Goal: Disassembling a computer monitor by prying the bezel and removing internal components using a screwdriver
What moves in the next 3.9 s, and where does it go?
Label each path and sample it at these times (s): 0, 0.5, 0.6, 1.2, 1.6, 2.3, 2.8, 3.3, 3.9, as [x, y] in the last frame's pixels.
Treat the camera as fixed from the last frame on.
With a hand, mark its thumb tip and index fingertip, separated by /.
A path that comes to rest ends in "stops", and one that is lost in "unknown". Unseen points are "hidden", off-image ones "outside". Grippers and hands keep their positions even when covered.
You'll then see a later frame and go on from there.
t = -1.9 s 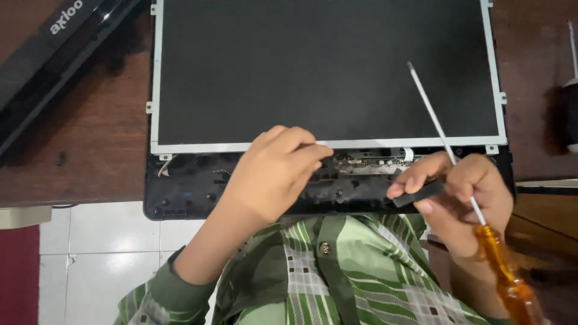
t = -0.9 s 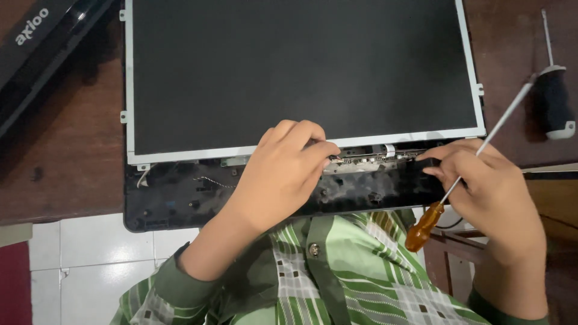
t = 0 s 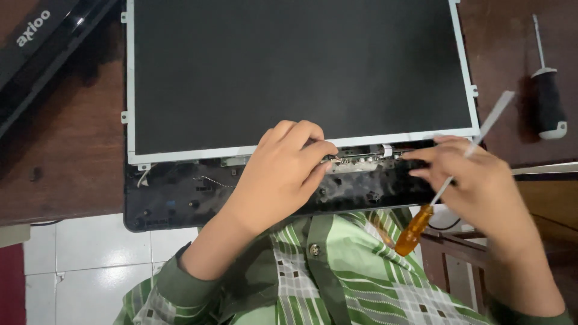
orange-handled screwdriver: [444, 188] [447, 185] [441, 182] [454, 186] [445, 182] [442, 180] [438, 177] [431, 178] [440, 172]
small black wired speaker: [418, 166] [419, 167] [414, 163] [440, 155] [432, 160] [420, 163] [419, 160] [413, 160] [426, 153]
left hand: [325, 161]/[331, 156] [329, 176]/[331, 159] [333, 189]/[334, 172] [335, 203]/[334, 187] stops
right hand: [425, 167]/[447, 183] [410, 169]/[446, 188] [409, 166]/[445, 183] [440, 160]/[465, 177] [429, 160]/[458, 174] [413, 167]/[454, 172] [407, 167]/[449, 173] [400, 168]/[436, 170] [415, 163]/[456, 163]

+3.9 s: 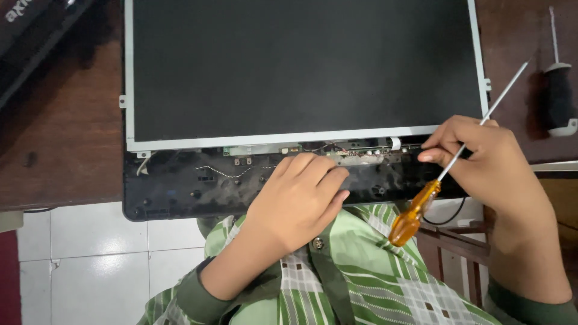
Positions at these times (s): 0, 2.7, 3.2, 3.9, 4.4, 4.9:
orange-handled screwdriver: [448, 168] hidden hidden [458, 137] [463, 131] [531, 111]
small black wired speaker: [435, 149] [427, 160] [427, 160] [441, 161] [444, 160] [477, 146]
left hand: [343, 194]/[340, 179] [163, 172]/[144, 145] [164, 171]/[146, 144] [157, 168]/[138, 144] stops

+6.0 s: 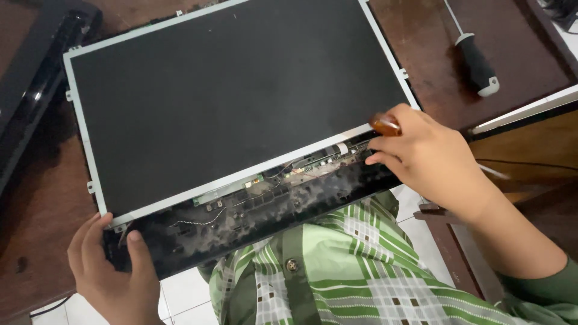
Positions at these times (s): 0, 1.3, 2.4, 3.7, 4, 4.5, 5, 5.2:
orange-handled screwdriver: [390, 126] [396, 123] [397, 125] [408, 128] [413, 125] [402, 136] [421, 119] [426, 143]
small black wired speaker: [371, 153] [380, 152] [373, 152] [380, 150] [380, 148] [378, 152] [386, 140] [388, 135]
right hand: [371, 155]/[377, 152] [365, 153]/[386, 156] [385, 156]/[372, 147] [381, 149]/[385, 140] [377, 147]/[386, 140] [369, 148]/[381, 147] [393, 152]/[382, 132] [400, 155]/[381, 139]

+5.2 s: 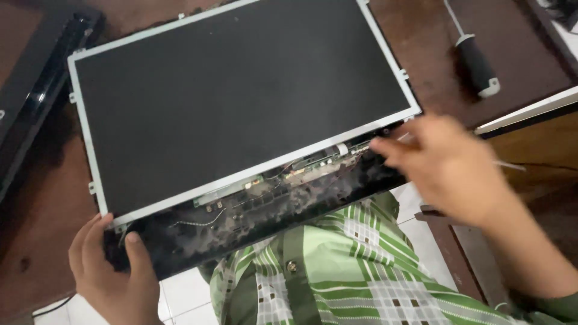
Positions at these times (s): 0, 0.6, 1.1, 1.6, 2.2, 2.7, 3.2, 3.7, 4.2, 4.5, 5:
orange-handled screwdriver: [424, 143] [434, 130] [416, 130] [420, 129] [421, 142] [422, 155] [347, 162] [322, 168] [311, 171] [303, 177] [325, 165]
right hand: [399, 155]/[380, 138] [429, 150]/[396, 125] [410, 149]/[383, 133] [423, 145]/[390, 132] [485, 126]/[497, 63] [447, 155]/[414, 121] [351, 175]/[338, 136] [319, 175]/[312, 167] [310, 179]/[308, 175] [309, 180]/[307, 173] [325, 171]/[318, 167]

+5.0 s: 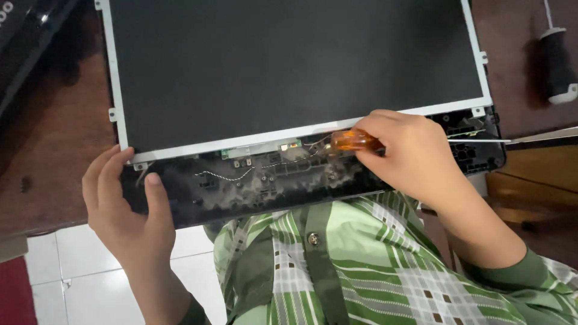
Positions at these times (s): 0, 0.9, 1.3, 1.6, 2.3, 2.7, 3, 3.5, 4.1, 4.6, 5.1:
orange-handled screwdriver: [370, 140] [372, 136] [371, 140] [364, 150] [361, 159] [374, 141] [375, 140] [366, 138] stops
right hand: [368, 147]/[361, 140] [369, 143]/[364, 137] [369, 146]/[364, 143] [361, 149]/[367, 151] [360, 152]/[351, 142] [365, 146]/[384, 154] [368, 146]/[373, 149] [363, 143]/[362, 145] [355, 146]/[348, 144] [358, 144]/[359, 151] [362, 144]/[358, 148]

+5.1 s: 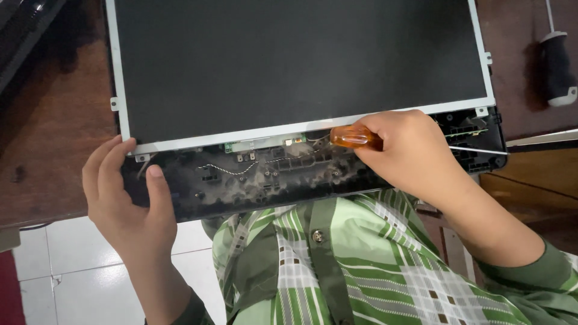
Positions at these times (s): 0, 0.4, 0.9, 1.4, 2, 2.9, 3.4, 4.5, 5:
orange-handled screwdriver: [368, 138] [372, 136] [362, 139] [469, 129] [434, 168] [381, 171] [467, 124] [72, 85] [44, 94]
left hand: [149, 165]/[134, 143] [150, 165]/[134, 144] [150, 164]/[134, 143] [149, 163]/[133, 143] [150, 164]/[133, 143] [149, 163]/[132, 141] [141, 183]/[86, 149] [145, 182]/[120, 132] [147, 186]/[121, 134]
right hand: [366, 142]/[361, 146] [365, 142]/[382, 150] [372, 144]/[374, 148] [447, 138]/[444, 124] [423, 178]/[395, 137] [372, 183]/[344, 138] [454, 134]/[443, 109] [53, 94]/[67, 42] [12, 114]/[51, 53]

